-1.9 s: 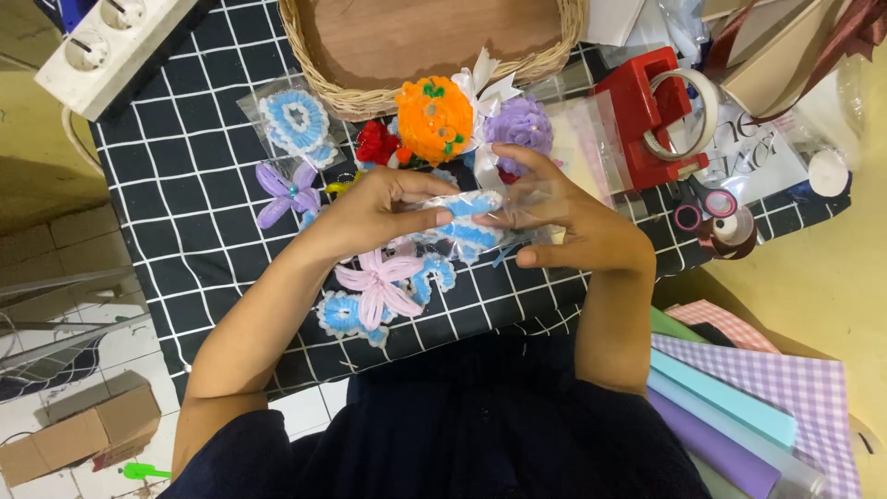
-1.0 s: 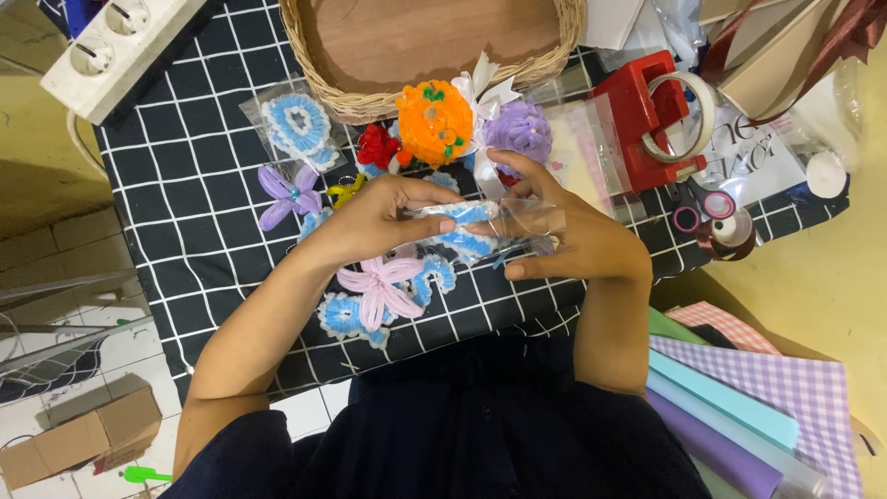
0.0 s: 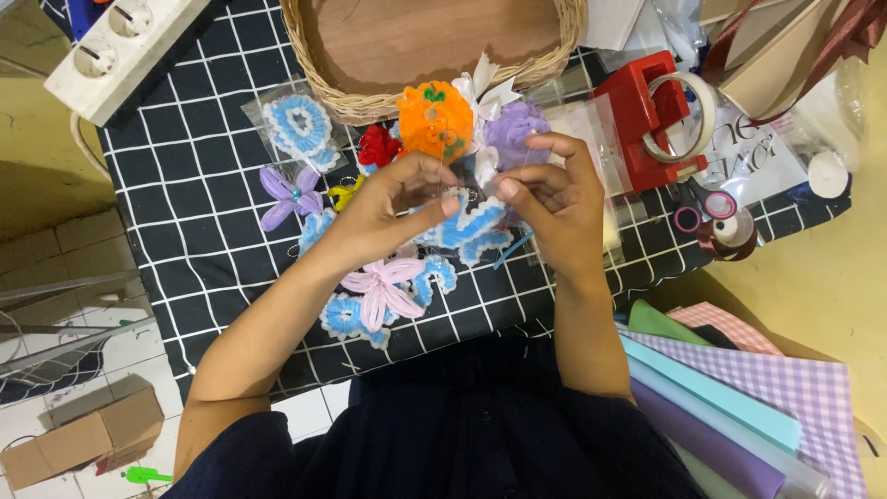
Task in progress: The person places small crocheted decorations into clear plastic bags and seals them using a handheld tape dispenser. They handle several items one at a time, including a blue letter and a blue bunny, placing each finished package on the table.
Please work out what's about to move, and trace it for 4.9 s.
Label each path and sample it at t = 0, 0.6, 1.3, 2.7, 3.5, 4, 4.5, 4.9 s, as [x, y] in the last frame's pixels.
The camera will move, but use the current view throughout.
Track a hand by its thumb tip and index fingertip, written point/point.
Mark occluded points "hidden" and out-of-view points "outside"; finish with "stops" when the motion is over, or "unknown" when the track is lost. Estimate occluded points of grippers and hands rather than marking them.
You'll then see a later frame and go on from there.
blue letter V in clear bag: [467, 219] [464, 223] [470, 223] [473, 217] [475, 212] [469, 202] stops
left hand: [455, 205]/[457, 181] [436, 175]/[436, 154] [454, 213]/[463, 178] [420, 203]/[439, 178] [446, 206]/[440, 164] [441, 195]/[430, 162] stops
right hand: [499, 182]/[532, 137] [511, 186]/[512, 179] [491, 216]/[498, 181] [494, 235]/[498, 235] [476, 249]/[475, 259] [701, 173]/[725, 162] [688, 154]/[690, 155] [685, 160]/[706, 147]

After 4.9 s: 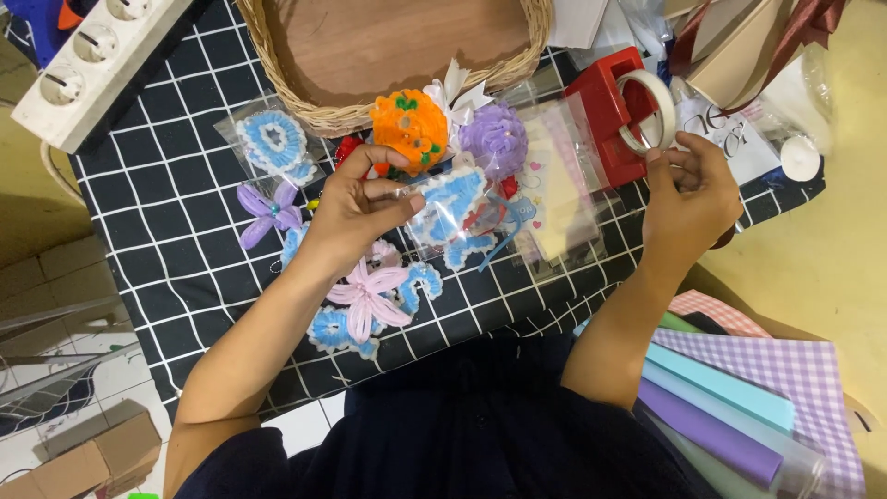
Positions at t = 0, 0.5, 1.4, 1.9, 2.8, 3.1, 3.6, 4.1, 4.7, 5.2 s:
left hand: [420, 204]/[406, 168] [422, 203]/[408, 170] [424, 208]/[412, 172] [425, 209]/[412, 174] [426, 209]/[414, 175] stops
right hand: [657, 154]/[676, 140] [670, 127]/[677, 149] [663, 173]/[683, 168] [657, 182]/[691, 174] [664, 169]/[683, 165] [670, 172]/[680, 158] [579, 219]/[614, 169] [477, 219]/[488, 133] [455, 221]/[512, 109] [476, 224]/[514, 128]

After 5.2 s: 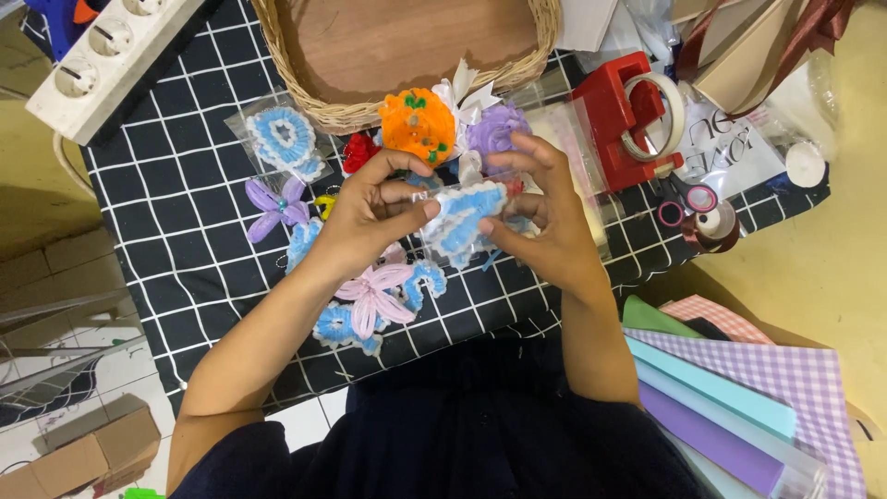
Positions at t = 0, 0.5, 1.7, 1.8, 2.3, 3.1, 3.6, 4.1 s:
blue letter V in clear bag: [462, 218] [452, 214] [298, 113] [269, 113] [268, 135] stops
clear plastic bag: hidden hidden hidden hidden hidden [575, 174] [592, 164] [615, 147]
left hand: [434, 211]/[428, 175] [426, 196]/[426, 172] [289, 155]/[283, 107] [260, 154]/[234, 83] [257, 156]/[231, 100] [263, 140]/[251, 106] [284, 146]/[280, 115] [381, 188]/[397, 178]
right hand: [483, 224]/[523, 129] [477, 220]/[467, 216] [594, 185]/[605, 182] [623, 185]/[631, 184] [663, 202]/[665, 201] [608, 216]/[636, 203] [639, 221]/[642, 211] [611, 216]/[628, 236]

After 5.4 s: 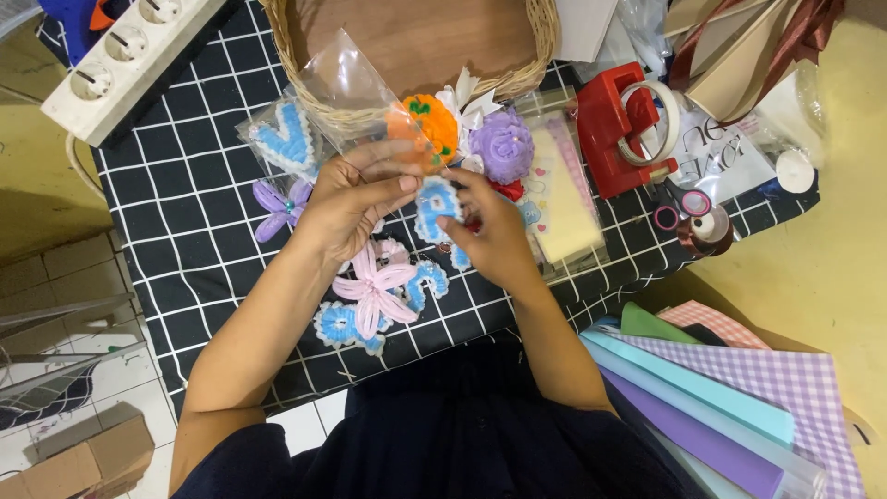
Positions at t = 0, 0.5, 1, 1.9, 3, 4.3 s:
blue and white letter R: [438, 209] [490, 226] [490, 234] [490, 234] [503, 237] [495, 244]
clear plastic bag: [360, 104] [377, 119] [379, 114] [393, 137] stops
left hand: [418, 179]/[413, 143] [430, 188]/[421, 161] [431, 179]/[420, 154] [446, 199]/[433, 165] [447, 204]/[432, 159] [445, 203]/[431, 172]
right hand: [440, 223]/[444, 176] [496, 226]/[516, 200] [496, 231]/[524, 224] [495, 231]/[526, 228] [493, 242]/[558, 188] [492, 254]/[533, 277]

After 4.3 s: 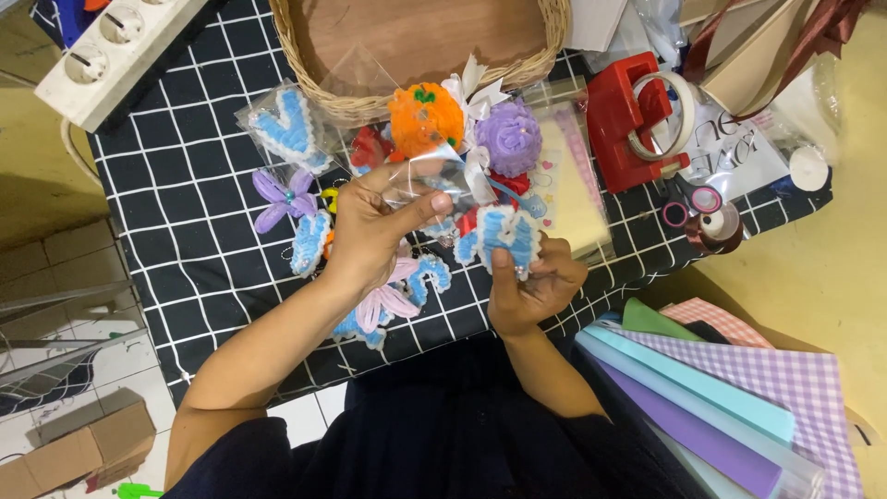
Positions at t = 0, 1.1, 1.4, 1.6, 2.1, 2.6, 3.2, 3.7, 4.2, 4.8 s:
blue and white letter R: [500, 238] [481, 228] [470, 214] [464, 208] [447, 203] [449, 205] [451, 204] [433, 184] [440, 179] [454, 183]
clear plastic bag: [392, 128] [409, 136] [412, 146] [406, 151] [433, 181] [449, 202] [465, 220] [458, 209] [474, 193] [491, 184]
left hand: [450, 196]/[436, 164] [467, 219]/[454, 172] [464, 209]/[449, 171] [449, 202]/[432, 166] [473, 236]/[464, 196] [487, 261]/[484, 228] [493, 290]/[500, 250] [480, 234]/[494, 224] [455, 206]/[453, 185] [430, 191]/[426, 164]
right hand: [497, 249]/[538, 273] [486, 231]/[524, 233] [495, 229]/[516, 229] [497, 239]/[506, 219] [484, 234]/[515, 216] [480, 238]/[503, 213] [477, 237]/[487, 226] [495, 228]/[495, 209] [570, 215]/[538, 193] [546, 205]/[580, 170]

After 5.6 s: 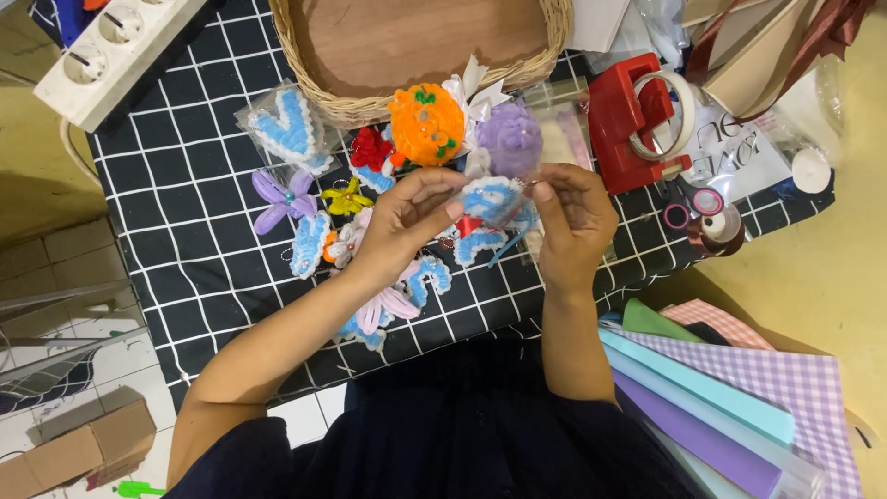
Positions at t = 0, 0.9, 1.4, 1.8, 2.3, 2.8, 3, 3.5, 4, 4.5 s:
blue and white letter R: [489, 201] [476, 223] [478, 222] [476, 225] [478, 228] [478, 228] [495, 206] [484, 214] [477, 204] [474, 199]
clear plastic bag: [496, 169] [480, 190] [481, 196] [480, 207] [480, 218] [479, 223] [495, 206] [484, 216] [477, 206] [474, 200]
left hand: [463, 209]/[462, 175] [440, 186]/[431, 172] [454, 197]/[463, 179] [451, 196]/[466, 183] [457, 207]/[464, 197] [453, 210]/[466, 197] [445, 199]/[444, 166] [458, 206]/[464, 188] [451, 206]/[454, 183] [447, 206]/[450, 181]
right hand: [540, 184]/[548, 171] [518, 190]/[524, 182] [511, 191]/[507, 182] [512, 203]/[512, 187] [516, 211]/[512, 200] [493, 227]/[505, 211] [505, 223]/[512, 226] [485, 237]/[483, 250] [500, 237]/[504, 249] [667, 155]/[680, 150]

